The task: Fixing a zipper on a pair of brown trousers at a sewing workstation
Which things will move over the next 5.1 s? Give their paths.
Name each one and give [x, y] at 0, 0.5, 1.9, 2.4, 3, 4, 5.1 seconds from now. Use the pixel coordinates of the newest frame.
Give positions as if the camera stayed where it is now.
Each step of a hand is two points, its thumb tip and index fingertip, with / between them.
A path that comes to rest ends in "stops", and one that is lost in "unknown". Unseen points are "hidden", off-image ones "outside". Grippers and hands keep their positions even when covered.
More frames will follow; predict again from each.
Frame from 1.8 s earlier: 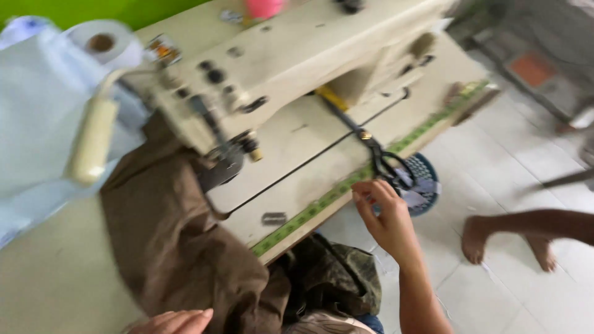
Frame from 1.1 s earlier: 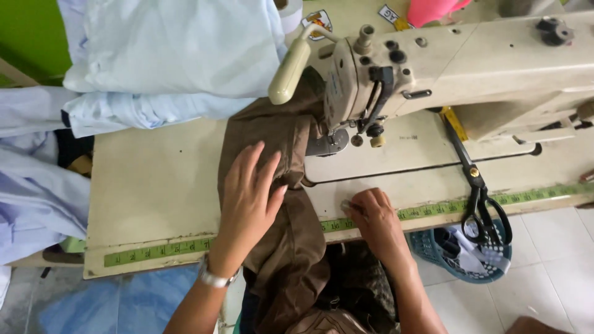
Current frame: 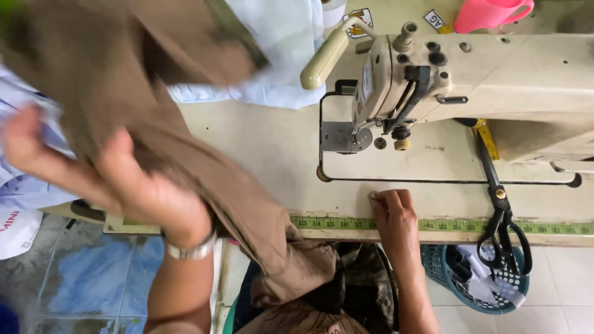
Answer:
brown trousers: [181, 153] [290, 169] [277, 163] [270, 180] [278, 173] [263, 167] [264, 166]
small razor blade: [373, 197] [377, 195] [365, 174] [350, 200] [316, 187] [305, 185] [304, 186]
left hand: [121, 129]/[43, 114] [303, 30]/[294, 16] [291, 265]/[277, 233] [322, 297]/[306, 292] [273, 213]/[263, 208] [274, 196]/[275, 192] [285, 195]/[270, 191]
right hand: [374, 202]/[377, 200] [378, 202]/[385, 194] [367, 181]/[374, 172] [348, 208]/[342, 217] [315, 186]/[308, 180] [307, 192]/[300, 194] [306, 191]/[302, 194]

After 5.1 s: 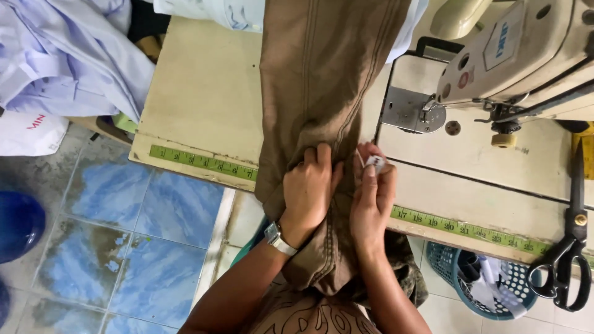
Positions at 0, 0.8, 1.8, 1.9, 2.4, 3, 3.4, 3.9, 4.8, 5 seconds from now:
brown trousers: [318, 125] [328, 118] [323, 126] [321, 126] stops
small razor blade: [375, 163] [381, 167] [345, 158] [343, 160] [341, 161] [344, 162] [342, 164] [365, 155] [344, 165] [343, 165]
left hand: [337, 164]/[321, 157] [350, 150]/[337, 148] [333, 152]/[327, 163] [332, 152]/[328, 162] [332, 150]/[328, 162] [333, 150]/[328, 163] [331, 150]/[327, 164] [341, 166]/[332, 169] [332, 161]/[331, 168] [332, 160]/[332, 168]
right hand: [372, 169]/[366, 170] [378, 173]/[371, 174] [348, 160]/[349, 165] [347, 161]/[348, 165] [343, 162]/[343, 164] [344, 163]/[344, 165] [342, 166]/[342, 165] [363, 159]/[355, 155] [345, 168]/[347, 166] [343, 169]/[344, 166]

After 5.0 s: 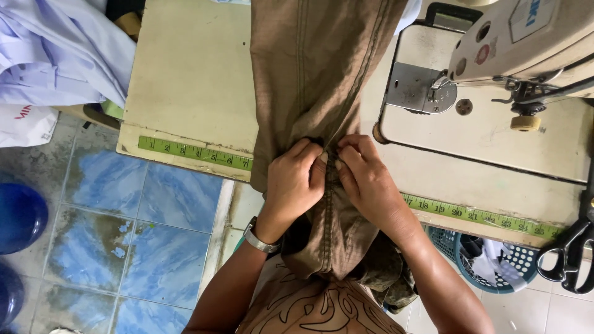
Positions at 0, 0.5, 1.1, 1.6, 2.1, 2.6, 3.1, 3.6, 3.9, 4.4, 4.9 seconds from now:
small razor blade: [336, 157] [336, 157] [337, 159] [336, 160] [357, 153] [339, 163] [333, 162] [332, 164] [331, 165] [363, 158] [336, 169]
left hand: [324, 152]/[324, 160] [322, 152]/[322, 163] [322, 154]/[320, 163] [322, 156]/[319, 164] [329, 160]/[320, 167] [322, 157]/[320, 165] [321, 156]/[318, 167] [320, 158]/[315, 166] [320, 158]/[316, 166] [336, 169]/[322, 180] [322, 169]/[318, 178]
right hand: [336, 161]/[337, 158] [337, 161]/[335, 158] [338, 162]/[335, 160] [337, 164]/[334, 162] [355, 156]/[347, 155] [342, 164]/[344, 166] [335, 167]/[333, 165] [334, 167]/[332, 164] [332, 170]/[329, 166] [361, 163]/[352, 158] [340, 171]/[339, 173]

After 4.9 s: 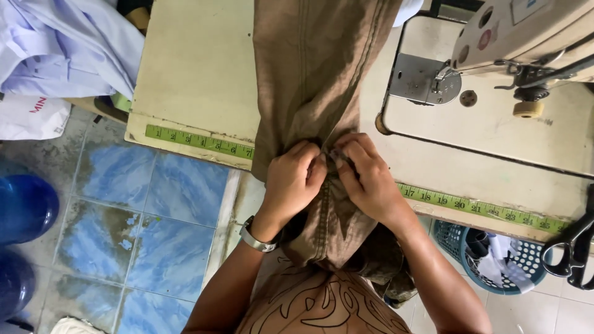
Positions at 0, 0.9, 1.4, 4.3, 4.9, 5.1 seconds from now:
small razor blade: [336, 155] [331, 158] [328, 160] [431, 164] [356, 153] [338, 159]
right hand: [340, 157]/[339, 158] [334, 160]/[334, 162] [331, 161]/[331, 163] [432, 172]/[436, 172] [357, 157]/[349, 160] [339, 159]/[334, 161]

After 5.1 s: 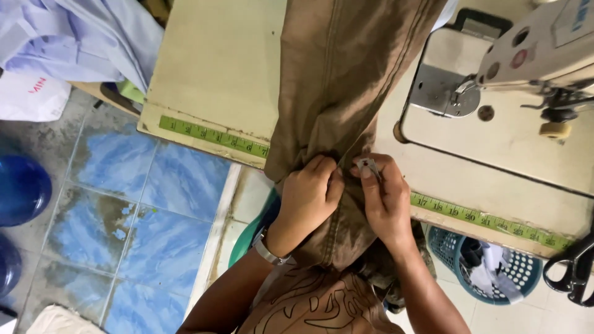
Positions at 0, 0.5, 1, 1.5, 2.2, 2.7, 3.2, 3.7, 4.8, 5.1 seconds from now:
small razor blade: [366, 165] [348, 171] [350, 171] [357, 168] [351, 177] [348, 175] [350, 174] [350, 174] [361, 180] [354, 181]
right hand: [367, 165]/[361, 167] [352, 174]/[353, 179] [352, 172]/[354, 178] [357, 172]/[357, 175] [355, 177]/[357, 184] [350, 177]/[352, 181] [352, 178]/[353, 179] [350, 176]/[351, 178] [362, 182]/[367, 190] [357, 183]/[361, 193]

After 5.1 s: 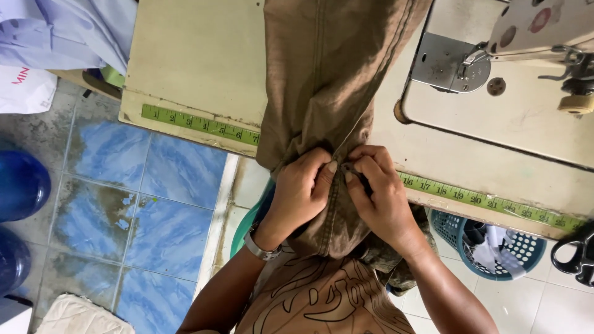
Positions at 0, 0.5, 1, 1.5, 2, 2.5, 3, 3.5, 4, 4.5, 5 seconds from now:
small razor blade: [348, 168] [343, 168] [346, 168] [343, 172] [343, 174] [355, 179] [343, 180] [339, 182] [340, 190] [387, 195] [367, 185]
left hand: [336, 161]/[334, 169] [333, 160]/[334, 169] [329, 158]/[332, 169] [326, 157]/[329, 173] [326, 161]/[328, 176] [337, 171]/[329, 178] [336, 170]/[331, 177] [329, 169]/[328, 179] [329, 168]/[327, 182] [339, 203]/[327, 182] [321, 201]/[329, 182]
right hand: [351, 170]/[356, 181] [343, 172]/[345, 174] [348, 172]/[352, 176] [343, 177]/[350, 180] [347, 178]/[352, 186] [352, 182]/[357, 192] [345, 183]/[346, 188] [342, 187]/[346, 191] [339, 193]/[344, 197] [384, 202]/[378, 206] [368, 186]/[360, 179]

